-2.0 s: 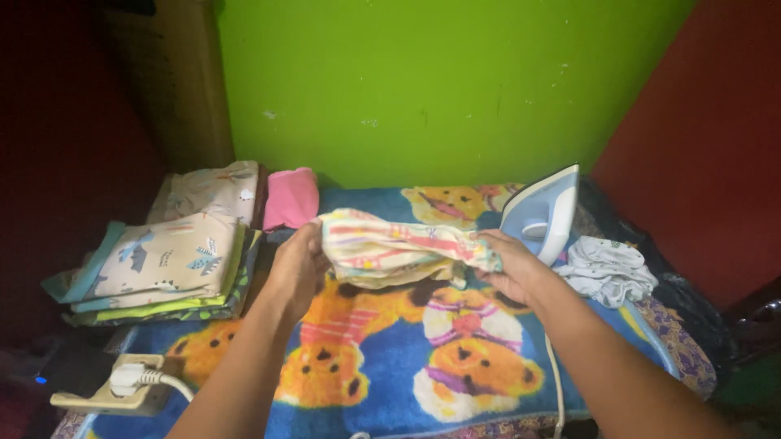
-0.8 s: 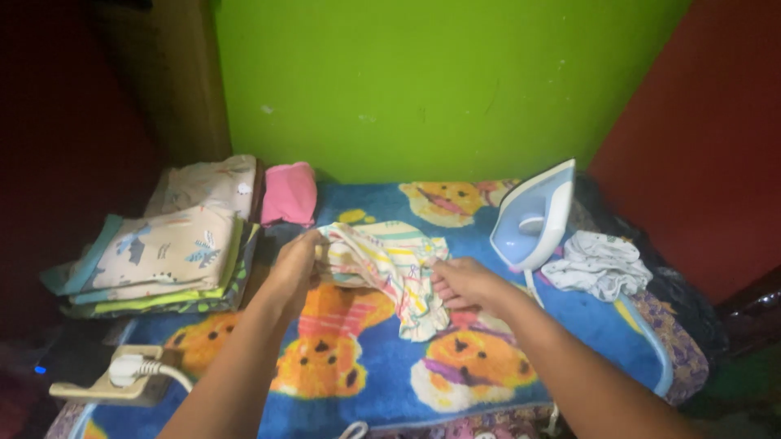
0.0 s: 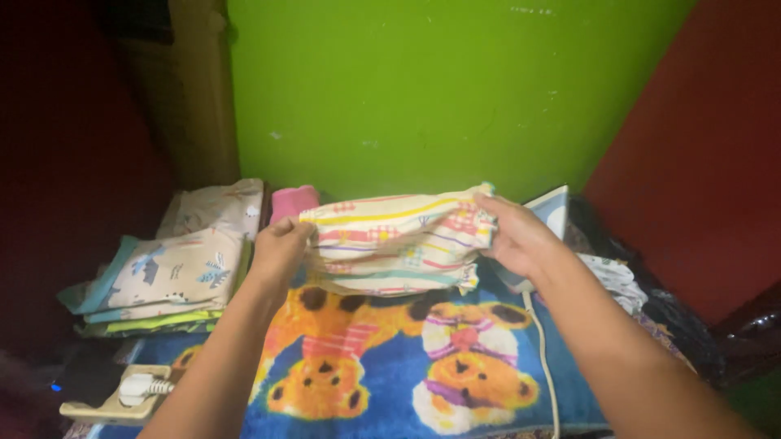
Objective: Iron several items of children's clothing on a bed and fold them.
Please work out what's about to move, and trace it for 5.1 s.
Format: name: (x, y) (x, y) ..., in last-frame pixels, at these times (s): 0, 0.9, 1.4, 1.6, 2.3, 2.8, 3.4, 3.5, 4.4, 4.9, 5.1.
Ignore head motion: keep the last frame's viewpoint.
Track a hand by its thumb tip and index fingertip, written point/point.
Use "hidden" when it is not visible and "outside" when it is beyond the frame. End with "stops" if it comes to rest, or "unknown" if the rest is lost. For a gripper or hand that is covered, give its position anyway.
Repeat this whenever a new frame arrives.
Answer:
cream striped children's shorts: (395, 241) (403, 245) (416, 191) (420, 228) (400, 285) (395, 286) (397, 289) (397, 291) (387, 283) stops
blue and white iron: (548, 217) (548, 217) (548, 217) (548, 217) (548, 217) (548, 217) (520, 225) (524, 227) (447, 272) (432, 271) (425, 271)
left hand: (309, 228)/(314, 235) (330, 200)/(334, 210) (336, 159)/(341, 180) (340, 236)/(346, 248) (347, 314)/(343, 324) (347, 321)/(328, 295) (347, 304)/(345, 308) (346, 303)/(345, 310) (340, 304)/(330, 313) (343, 305)/(332, 312) (346, 307)/(336, 319)
right hand: (480, 198)/(471, 195) (482, 206)/(469, 204) (508, 153)/(504, 153) (491, 234)/(481, 224) (462, 312)/(467, 322) (445, 315)/(438, 288) (514, 279)/(539, 280) (514, 274)/(545, 266) (448, 280)/(449, 252) (440, 286)/(444, 266) (430, 268)/(438, 249)

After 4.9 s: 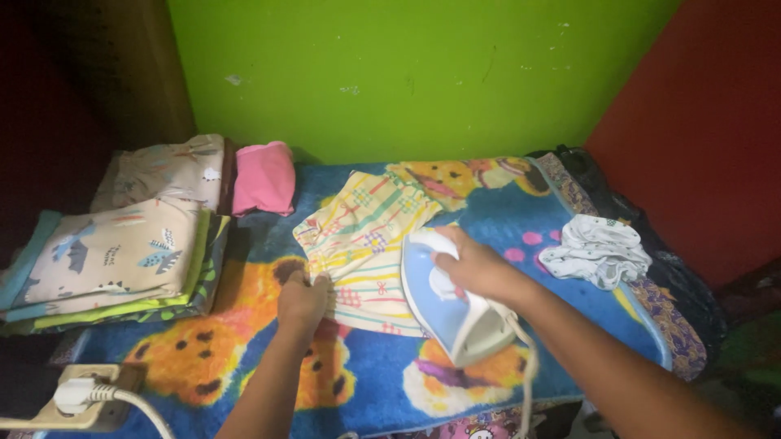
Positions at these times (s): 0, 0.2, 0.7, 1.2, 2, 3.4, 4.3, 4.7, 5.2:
cream striped children's shorts: (369, 252) (370, 250) (349, 244) (375, 216) (379, 259) (386, 267) (379, 271) (379, 277) (377, 281)
blue and white iron: (449, 296) (434, 278) (398, 287) (371, 290) (464, 270) (503, 175) (507, 182) stops
left hand: (323, 275)/(311, 282) (326, 278)/(317, 290) (324, 279)/(312, 291) (314, 283)/(310, 288) (316, 286)/(310, 291) (313, 260)/(290, 257) (320, 275)/(310, 249) (328, 286)/(297, 253) (315, 262)/(275, 241)
right hand: (432, 257)/(436, 233) (420, 236)/(429, 213) (380, 244)/(385, 222) (357, 249)/(366, 223) (452, 235)/(462, 213) (499, 212)/(518, 185) (440, 269)/(439, 241) (432, 256)/(433, 235) (381, 205)/(407, 186)

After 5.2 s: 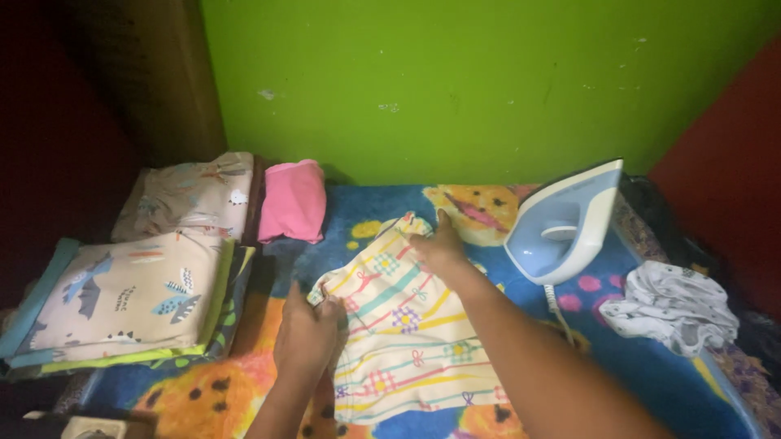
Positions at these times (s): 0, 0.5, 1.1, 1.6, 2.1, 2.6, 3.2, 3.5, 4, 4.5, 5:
cream striped children's shorts: (403, 323) (404, 317) (407, 321) (411, 317) (407, 310) (410, 299) (413, 304) (413, 305) (411, 325) (404, 336) (418, 354)
blue and white iron: (565, 226) (565, 226) (565, 226) (565, 226) (565, 226) (568, 221) (520, 205) (471, 262) (425, 269) (404, 290) (385, 300)
left hand: (336, 302)/(293, 275) (321, 284)/(302, 294) (325, 283)/(315, 292) (317, 281)/(308, 290) (328, 287)/(307, 296) (327, 290)/(317, 299) (325, 301)/(321, 308) (324, 292)/(316, 308) (327, 289)/(319, 307) (320, 284)/(322, 305) (323, 294)/(317, 305)
right hand: (410, 236)/(439, 213) (410, 241)/(412, 234) (408, 220)/(417, 211) (432, 202)/(434, 200) (407, 262)/(423, 233) (514, 258)/(526, 258) (530, 221)/(538, 202) (470, 246)/(459, 220) (416, 247)/(419, 232) (396, 259)/(404, 239) (374, 279)/(375, 258)

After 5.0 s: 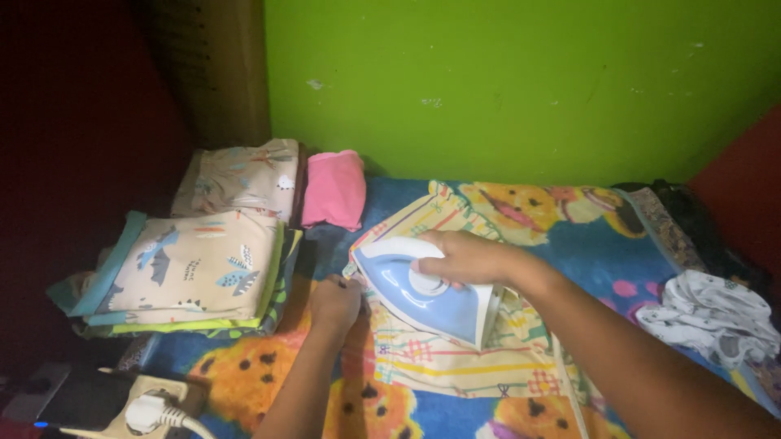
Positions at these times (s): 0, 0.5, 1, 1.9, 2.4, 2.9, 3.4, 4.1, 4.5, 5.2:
cream striped children's shorts: (445, 344) (449, 312) (442, 328) (434, 322) (446, 296) (447, 297) (447, 296) (450, 293) (425, 292) (422, 293)
blue and white iron: (427, 288) (446, 251) (445, 277) (444, 274) (558, 270) (585, 228) (625, 248) stops
left hand: (356, 280)/(350, 291) (354, 283)/(345, 289) (356, 284)/(347, 291) (354, 284)/(346, 292) (353, 293)/(323, 262) (363, 312)/(370, 292) (363, 331)/(378, 305) (366, 325)/(357, 304) (347, 322)/(322, 328) (332, 321)/(325, 334)
right hand: (415, 268)/(413, 248) (435, 226)/(444, 208) (428, 252)/(430, 241) (429, 251)/(442, 229) (547, 242)/(553, 232) (579, 255)/(607, 229) (576, 302)/(589, 284) (543, 294)/(537, 297) (500, 275)/(491, 293) (491, 270)/(483, 276)

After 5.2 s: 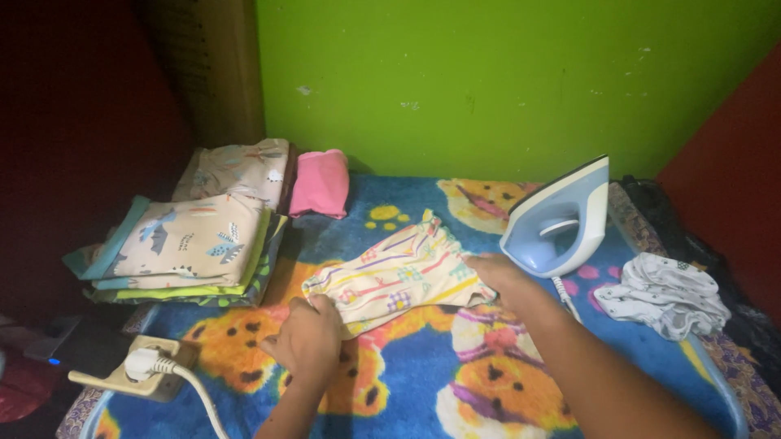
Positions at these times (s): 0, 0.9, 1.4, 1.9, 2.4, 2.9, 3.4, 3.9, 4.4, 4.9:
cream striped children's shorts: (400, 278) (401, 240) (417, 281) (413, 288) (414, 286) (413, 290) (422, 288) (414, 286) (400, 288) (376, 290)
blue and white iron: (560, 221) (560, 221) (560, 221) (560, 221) (560, 221) (560, 221) (566, 220) (495, 240) (470, 279) (423, 294)
left hand: (315, 298)/(310, 312) (336, 234)/(333, 232) (354, 285)/(328, 265) (341, 281)/(323, 279) (384, 313)/(379, 272) (381, 311)/(356, 273) (348, 283)/(332, 310) (338, 278)/(324, 296) (344, 284)/(328, 298) (340, 285)/(329, 301)
right hand: (465, 259)/(459, 266) (479, 217)/(484, 211) (488, 287)/(497, 273) (475, 286)/(493, 272) (431, 291)/(423, 271) (447, 286)/(455, 259) (562, 251)/(608, 252) (503, 214)/(507, 204) (458, 246)/(458, 212) (405, 259)/(408, 226)

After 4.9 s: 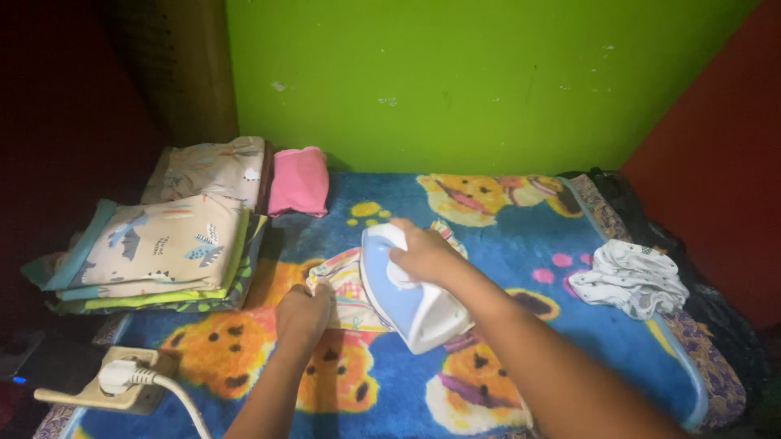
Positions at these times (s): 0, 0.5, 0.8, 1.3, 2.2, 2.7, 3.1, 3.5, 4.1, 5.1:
cream striped children's shorts: (361, 287) (425, 261) (362, 285) (351, 292) (399, 286) (400, 286) (394, 282) (377, 283) (408, 286) (417, 272)
blue and white iron: (410, 288) (378, 304) (412, 294) (401, 304) (499, 260) (518, 195) (529, 226) stops
left hand: (325, 282)/(313, 300) (321, 289)/(313, 301) (317, 286)/(310, 301) (320, 287)/(315, 304) (319, 286)/(311, 308) (319, 288)/(316, 311) (321, 284)/(320, 297) (297, 276)/(299, 293) (367, 239)/(396, 255) (375, 260)/(352, 226)
right hand: (390, 255)/(392, 222) (356, 269)/(359, 231) (405, 263)/(393, 228) (384, 280)/(371, 244) (492, 233)/(512, 231) (522, 213)/(543, 194) (518, 261)/(551, 252) (468, 280)/(482, 264) (443, 240)/(407, 255) (432, 260)/(426, 232)

